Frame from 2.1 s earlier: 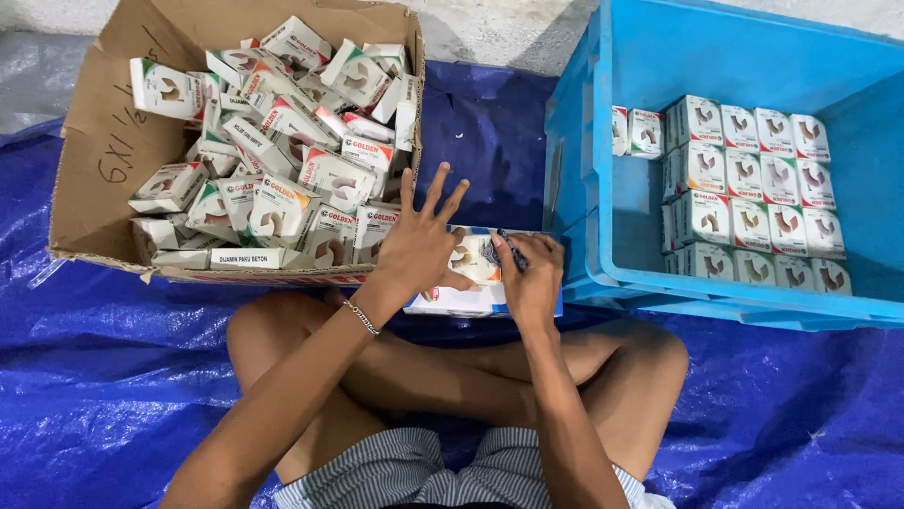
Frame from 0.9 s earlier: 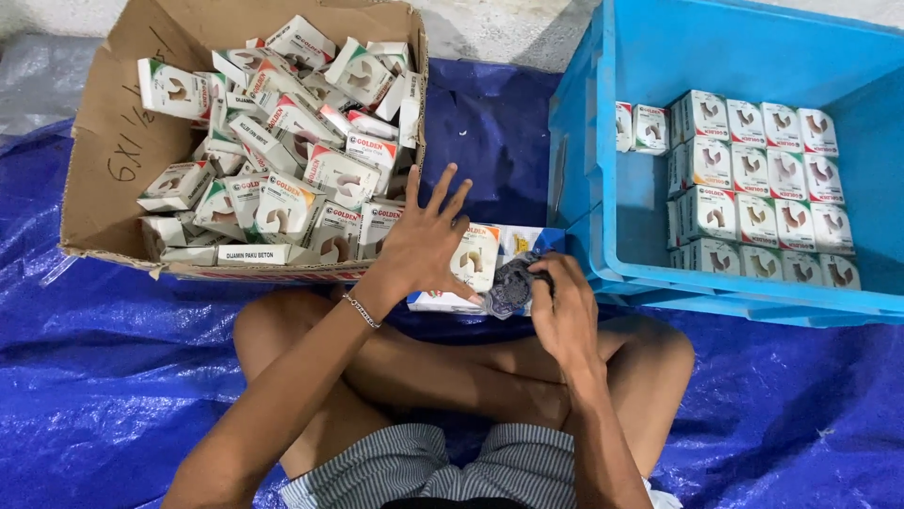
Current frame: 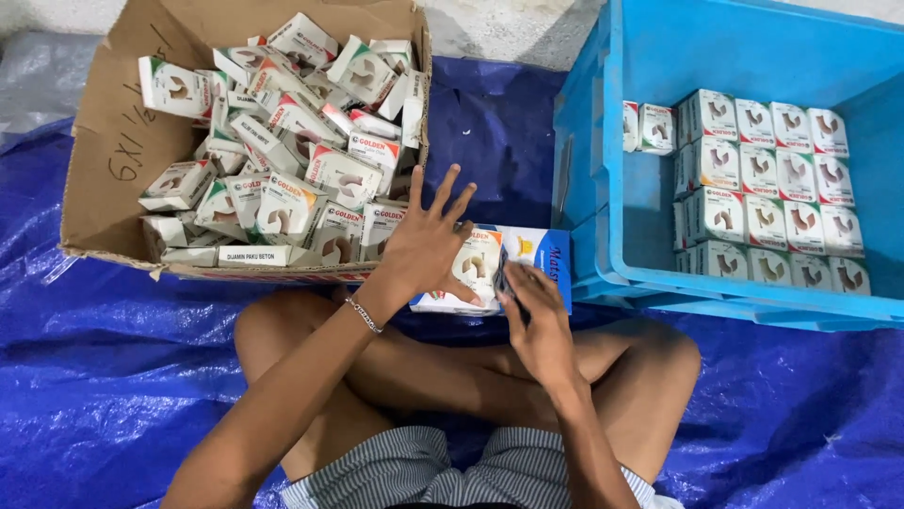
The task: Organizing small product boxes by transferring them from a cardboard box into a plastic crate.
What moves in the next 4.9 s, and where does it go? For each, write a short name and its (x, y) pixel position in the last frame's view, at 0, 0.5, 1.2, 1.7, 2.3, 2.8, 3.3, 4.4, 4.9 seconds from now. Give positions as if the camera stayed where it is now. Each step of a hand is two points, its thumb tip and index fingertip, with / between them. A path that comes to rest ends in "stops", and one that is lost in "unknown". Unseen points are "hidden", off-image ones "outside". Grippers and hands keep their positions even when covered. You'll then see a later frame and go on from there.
blue-gray patterned cloth: (503, 276) (507, 253) (507, 298) (511, 259) (511, 254) (504, 296) (509, 249) (510, 251) (506, 296)
right hand: (503, 296)/(505, 266) (513, 251)/(511, 232) (508, 304)/(503, 273) (508, 266)/(507, 243) (513, 259)/(508, 233) (503, 301)/(501, 276) (513, 251)/(508, 227) (507, 255)/(505, 234) (509, 299)/(509, 276)

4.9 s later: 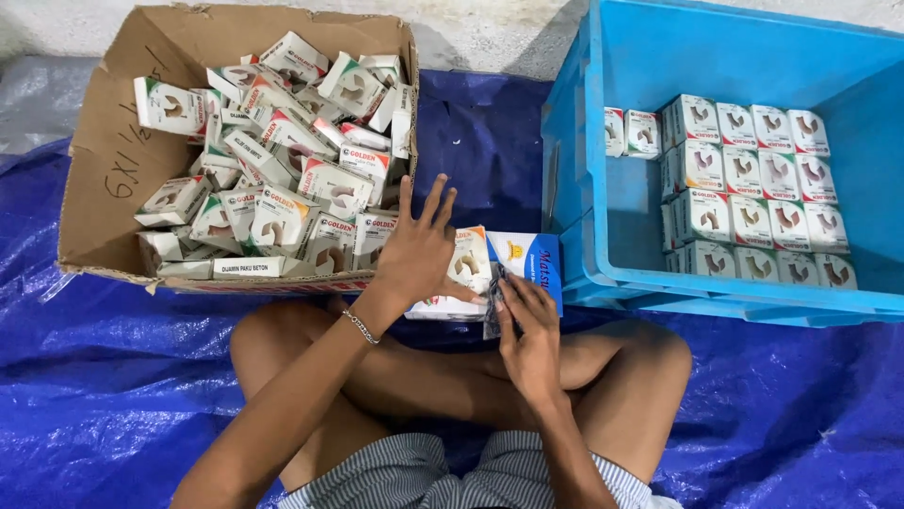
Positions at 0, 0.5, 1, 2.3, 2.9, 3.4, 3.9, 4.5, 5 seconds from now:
blue-gray patterned cloth: (496, 300) (508, 276) (502, 257) (490, 310) (500, 261) (497, 283) (495, 299) (500, 253) (493, 306)
left hand: (479, 298)/(447, 233) (458, 297)/(468, 235) (480, 296)/(457, 245) (468, 297)/(458, 243) stops
right hand: (499, 303)/(499, 281) (511, 274)/(513, 254) (505, 256)/(507, 237) (499, 307)/(496, 285) (507, 256)/(502, 238) (504, 271)/(500, 253) (501, 292)/(497, 275) (501, 247)/(499, 231) (499, 291)/(497, 275)

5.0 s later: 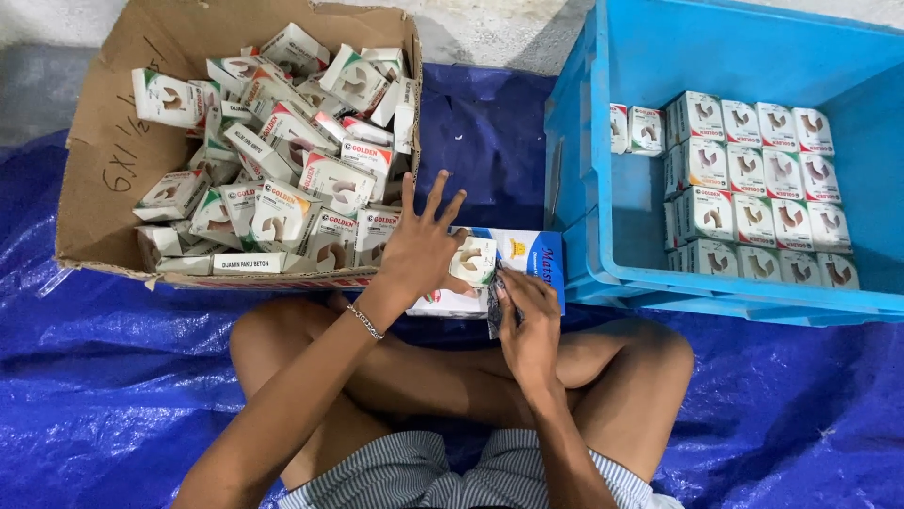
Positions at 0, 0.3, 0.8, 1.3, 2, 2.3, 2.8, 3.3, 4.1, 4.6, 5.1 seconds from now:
blue-gray patterned cloth: (496, 303) (501, 251) (492, 299) (510, 255) (507, 258) (508, 309) (505, 250) (506, 305) (506, 303) (505, 255) (504, 310)
left hand: (472, 295)/(461, 237) (471, 293)/(463, 237) (472, 292)/(459, 238) (488, 304)/(449, 271) (479, 310)/(472, 246) (475, 309)/(473, 243) (474, 305)/(475, 241) (472, 309)/(474, 242) (471, 302)/(475, 241) (476, 307)/(476, 240) (475, 312)/(475, 242)
right hand: (502, 288)/(500, 271) (505, 240)/(502, 225) (498, 293)/(500, 275) (512, 243)/(511, 228) (512, 260)/(510, 244) (514, 307)/(510, 287) (513, 244)/(509, 227) (513, 303)/(511, 283) (513, 300)/(509, 280) (514, 249)/(510, 231) (512, 305)/(507, 286)

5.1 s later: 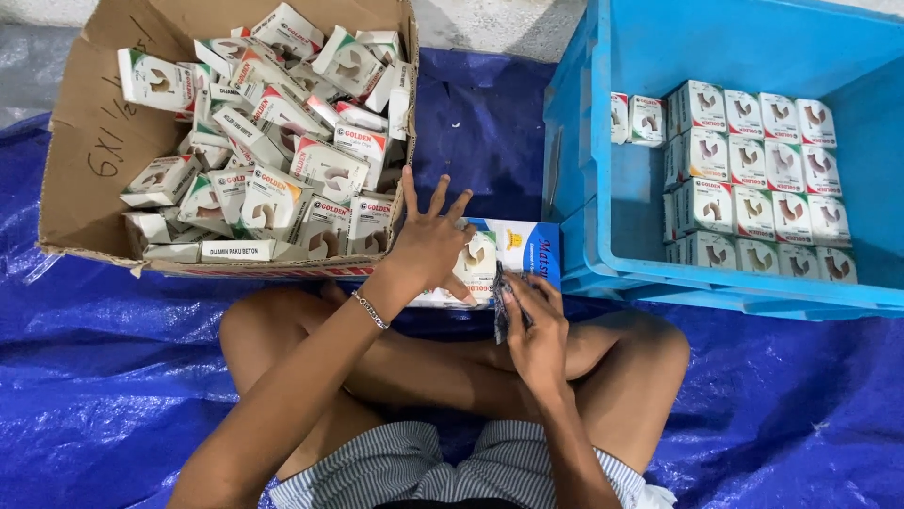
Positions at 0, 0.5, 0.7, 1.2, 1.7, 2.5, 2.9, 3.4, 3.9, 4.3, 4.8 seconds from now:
blue-gray patterned cloth: (500, 301) (505, 255) (501, 299) (503, 255) (500, 310) (501, 295) (501, 284) (501, 293) (503, 253) (501, 297) (514, 294)
left hand: (471, 303)/(471, 232) (471, 302)/(472, 231) (470, 303)/(471, 231) (468, 299)/(472, 231) (468, 303)/(470, 231) (467, 303)/(470, 233) (463, 301)/(472, 233) (467, 299)/(472, 232) (468, 302)/(473, 232) (465, 300)/(472, 233) (477, 300)/(450, 237)
right hand: (509, 297)/(504, 277) (511, 251)/(506, 233) (508, 293)/(502, 274) (508, 249)/(505, 233) (508, 302)/(504, 284) (506, 290)/(503, 275) (505, 275)/(501, 258) (505, 285)/(502, 269) (510, 248)/(507, 232) (506, 289)/(505, 273) (507, 289)/(512, 270)

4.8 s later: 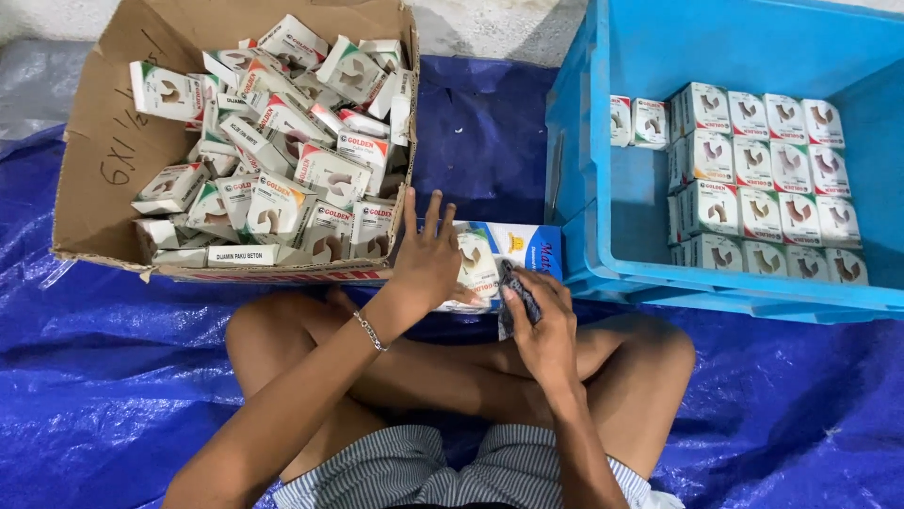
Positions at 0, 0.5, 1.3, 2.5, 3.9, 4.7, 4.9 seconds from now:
blue-gray patterned cloth: (514, 297) (516, 284) (509, 298) (513, 278) (496, 284) (498, 266) (468, 271)
left hand: (478, 303)/(451, 240) (451, 295)/(466, 232) (471, 293)/(459, 238) (509, 296)/(445, 269) (468, 314)/(465, 235) stops
right hand: (507, 291)/(513, 273) (515, 276)/(523, 258) (512, 293)/(510, 273) (510, 277)/(512, 258) (501, 280)/(490, 264) (503, 265)/(496, 249) (475, 270)/(466, 255)

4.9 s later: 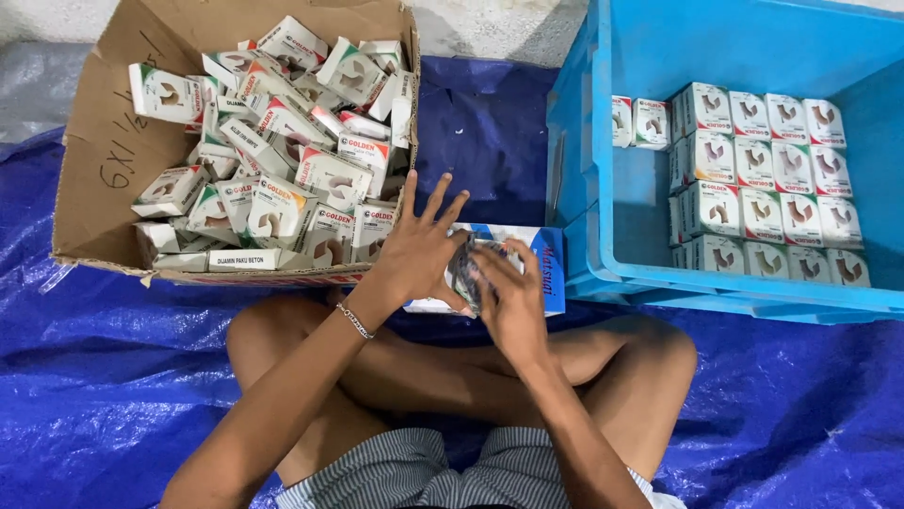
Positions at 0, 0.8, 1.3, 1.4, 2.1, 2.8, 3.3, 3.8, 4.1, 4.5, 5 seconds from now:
blue-gray patterned cloth: (469, 274) (467, 283) (495, 272) (483, 271) (488, 269) (492, 279) (472, 305) (471, 271) (484, 301) (473, 273) (487, 271)
left hand: (469, 315)/(464, 236) (465, 310)/(463, 239) (472, 315)/(464, 240) (472, 315)/(466, 240) (473, 314)/(465, 240) (473, 313)/(462, 242) (458, 302)/(462, 240) (467, 295)/(465, 239) (460, 305)/(462, 241) (454, 290)/(463, 239) (474, 316)/(464, 238)
right hand: (476, 273)/(467, 258) (468, 287)/(462, 270) (504, 272)/(500, 252) (490, 268)/(486, 251) (503, 267)/(498, 251) (507, 276)/(502, 261) (491, 312)/(484, 298) (483, 275)/(476, 261) (502, 301)/(491, 285) (488, 277)/(477, 263) (508, 273)/(501, 257)

